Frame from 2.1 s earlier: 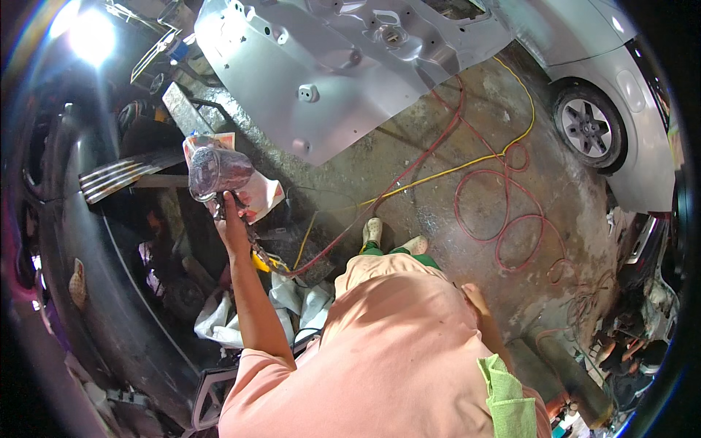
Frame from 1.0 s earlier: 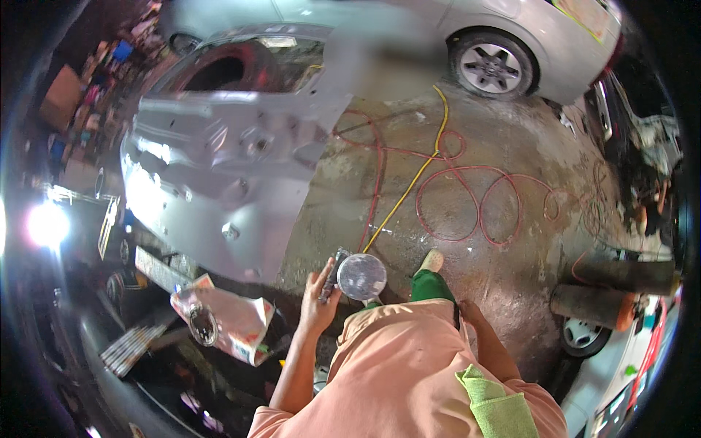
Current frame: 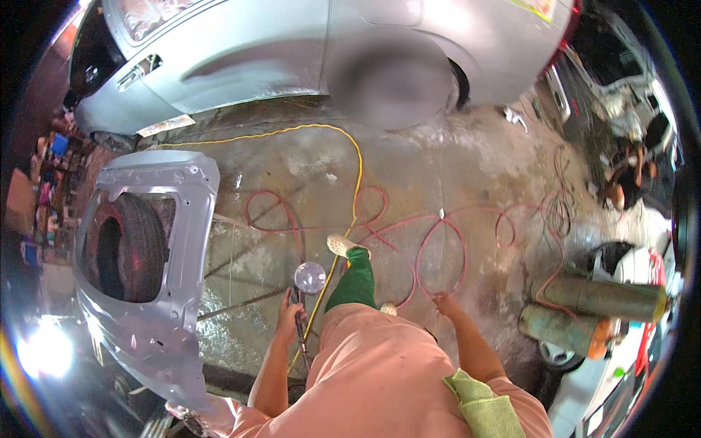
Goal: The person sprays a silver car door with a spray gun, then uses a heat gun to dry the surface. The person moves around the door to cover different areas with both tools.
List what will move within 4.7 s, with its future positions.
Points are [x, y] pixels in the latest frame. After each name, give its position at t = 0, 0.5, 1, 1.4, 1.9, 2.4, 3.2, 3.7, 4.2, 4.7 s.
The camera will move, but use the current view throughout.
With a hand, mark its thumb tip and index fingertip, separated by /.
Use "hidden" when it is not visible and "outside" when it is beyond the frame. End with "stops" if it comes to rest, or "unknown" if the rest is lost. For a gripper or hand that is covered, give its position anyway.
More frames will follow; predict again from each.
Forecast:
metal spray gun with paint cup: [305, 285] [294, 214] [250, 116] [201, 82] [163, 93] [133, 110] [89, 145] [69, 181] [62, 225] [54, 264]
red air hose: [296, 224] [260, 189] [232, 154] [201, 108] [165, 119] [136, 140] [97, 158] [79, 163] [68, 204] [61, 234]
left hand: [299, 305]/[291, 290] [294, 229]/[282, 221] [254, 125]/[238, 128] [207, 81]/[190, 96] [167, 88]/[160, 105] [134, 104]/[134, 119] [102, 132]/[104, 133] [80, 168]/[81, 168] [70, 209]/[70, 209] [57, 243]/[59, 245]
right hand: [432, 302]/[433, 297] [423, 230]/[422, 225] [383, 156]/[383, 156] [294, 80]/[295, 81] [176, 91]/[168, 94] [143, 114]/[137, 118] [89, 142]/[91, 146] [70, 178]/[71, 181] [63, 219]/[64, 221] [54, 255]/[56, 254]

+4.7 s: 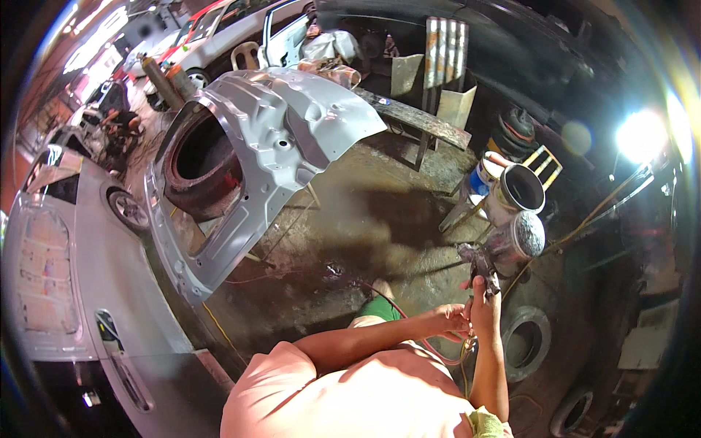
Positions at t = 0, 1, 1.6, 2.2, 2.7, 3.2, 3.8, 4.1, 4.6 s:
metal spray gun with paint cup: [497, 254] [430, 87] [403, 84] [403, 79] [400, 73] [384, 65] [382, 64] [370, 58] [395, 55]
red air hose: [422, 339] [460, 184] [436, 174] [443, 172] [426, 167] [428, 160] [418, 156] [424, 149] [414, 156]
left hand: [469, 326]/[474, 324] [371, 260]/[369, 265] [394, 295]/[399, 302] [385, 292]/[389, 297] [385, 294]/[389, 299] [386, 294]/[389, 298] [394, 301]/[398, 304] [395, 295]/[400, 299] [406, 300]/[404, 305]
right hand: [477, 276]/[472, 282] [428, 103]/[427, 112] [402, 101]/[408, 110] [404, 92]/[407, 103] [399, 87]/[402, 96] [387, 77]/[390, 88] [381, 76]/[383, 84] [372, 67]/[375, 79] [391, 66]/[393, 71]

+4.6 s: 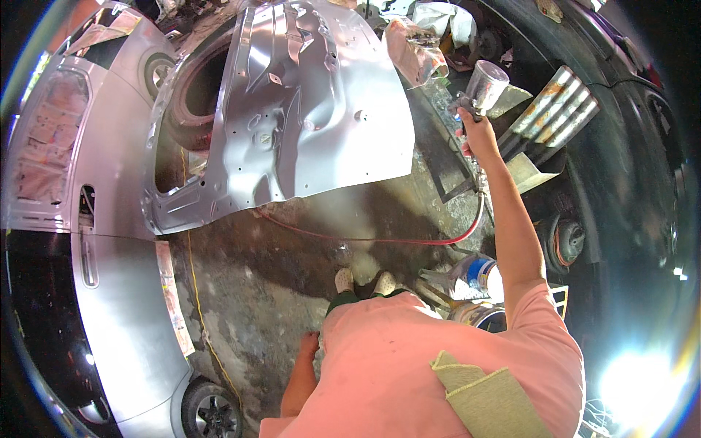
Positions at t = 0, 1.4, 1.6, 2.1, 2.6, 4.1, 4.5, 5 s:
metal spray gun with paint cup: [478, 96] [483, 97] [473, 82] [442, 44] [444, 41] [426, 14] [425, 40] [406, 7]
red air hose: [400, 241] [451, 189] [459, 160] [460, 99] [490, 112] [454, 85] [480, 83] [455, 69]
left hand: [319, 331]/[318, 331] [336, 268]/[338, 273] [353, 264]/[359, 266] [447, 162]/[445, 163] [479, 90]/[476, 91] [480, 139]/[463, 139] [481, 135]/[466, 131] [473, 133]/[458, 131]
right hand: [460, 110]/[462, 114] [479, 106]/[473, 114] [471, 92]/[465, 103] [446, 58]/[442, 65] [456, 52]/[446, 61] [428, 30]/[428, 34] [440, 54]/[441, 58] [414, 23]/[417, 26]

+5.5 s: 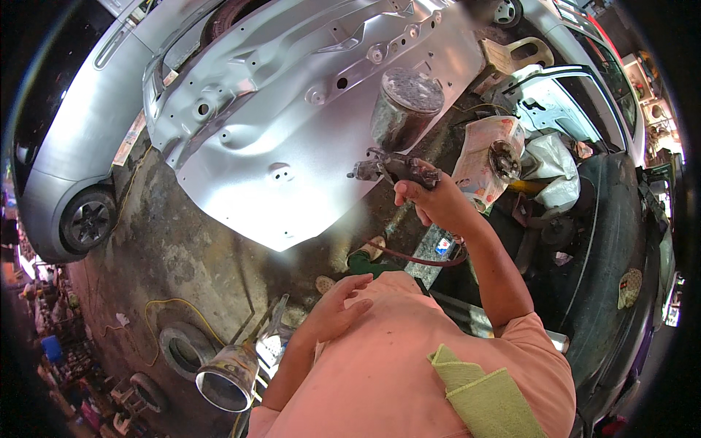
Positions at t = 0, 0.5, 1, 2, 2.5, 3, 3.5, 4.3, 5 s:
metal spray gun with paint cup: [401, 137] [482, 77] [458, 68] [414, 192] [342, 254] [450, 242] [504, 161] [528, 86] [490, 67]
red air hose: [416, 260] [443, 200] [425, 213] [354, 309] [378, 349] [343, 304] [444, 252] [491, 159] [502, 149]
left hand: [369, 304]/[370, 277] [368, 297]/[367, 271] [369, 313]/[368, 283] [347, 353]/[352, 333] [366, 324]/[373, 313] [414, 309]/[418, 305] [418, 293]/[426, 274] [447, 240]/[442, 220] [452, 222]/[444, 203]
right hand: [398, 180]/[399, 176] [466, 100]/[470, 113] [437, 93]/[442, 99] [387, 234]/[394, 231] [327, 300]/[341, 282] [417, 275]/[415, 261] [484, 184]/[480, 186] [513, 99]/[515, 102] [485, 88]/[484, 88]

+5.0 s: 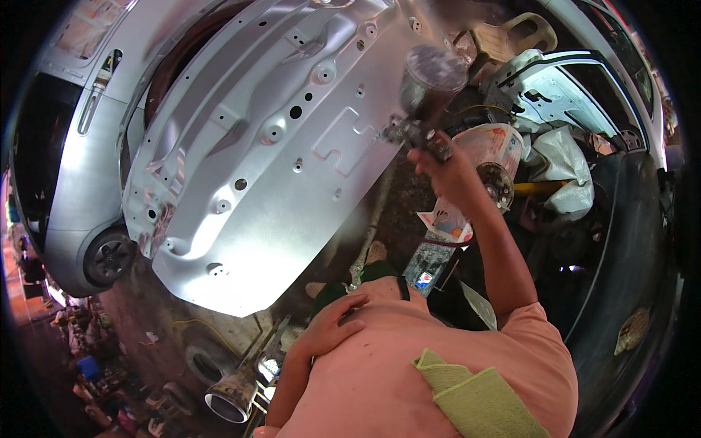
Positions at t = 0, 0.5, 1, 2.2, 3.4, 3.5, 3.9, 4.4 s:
metal spray gun with paint cup: [425, 109] [403, 92] [369, 91] [476, 24] [495, 70] [507, 74] [509, 86] [488, 106]
red air hose: [433, 242] [435, 235] [434, 212] [451, 155] [454, 210] [455, 208] [454, 215] [451, 226]
right hand: [412, 152]/[419, 144] [389, 139]/[397, 129] [367, 139]/[375, 133] [462, 37]/[461, 44] [481, 87]/[479, 98] [491, 88]/[489, 96] [492, 104]/[491, 116] [481, 134]/[481, 148]

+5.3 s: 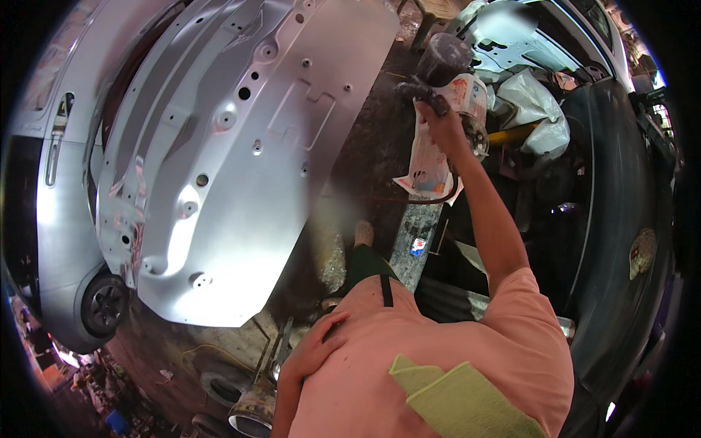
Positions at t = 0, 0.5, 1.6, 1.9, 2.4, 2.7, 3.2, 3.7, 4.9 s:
metal spray gun with paint cup: [435, 79] [323, 288] [255, 370] [249, 373] [193, 367] [176, 357] [125, 343] [92, 301] [61, 198]
red air hose: [416, 201] hidden hidden hidden [162, 355] [135, 328] [109, 319] [85, 282] [71, 242]
left hand: [341, 341]/[346, 314] [335, 392]/[337, 371] [301, 384]/[304, 373] [292, 387]/[293, 375] [244, 392]/[244, 383] [217, 380]/[220, 370] [156, 357]/[155, 347] [132, 341]/[136, 333] [73, 245]/[77, 242]
right hand: [417, 104]/[423, 105] [325, 327]/[332, 301] [265, 416]/[258, 391] [266, 413]/[250, 398] [211, 399]/[203, 387] [188, 388]/[179, 375] [134, 370]/[124, 360] [101, 320]/[100, 306] [61, 210]/[69, 207]

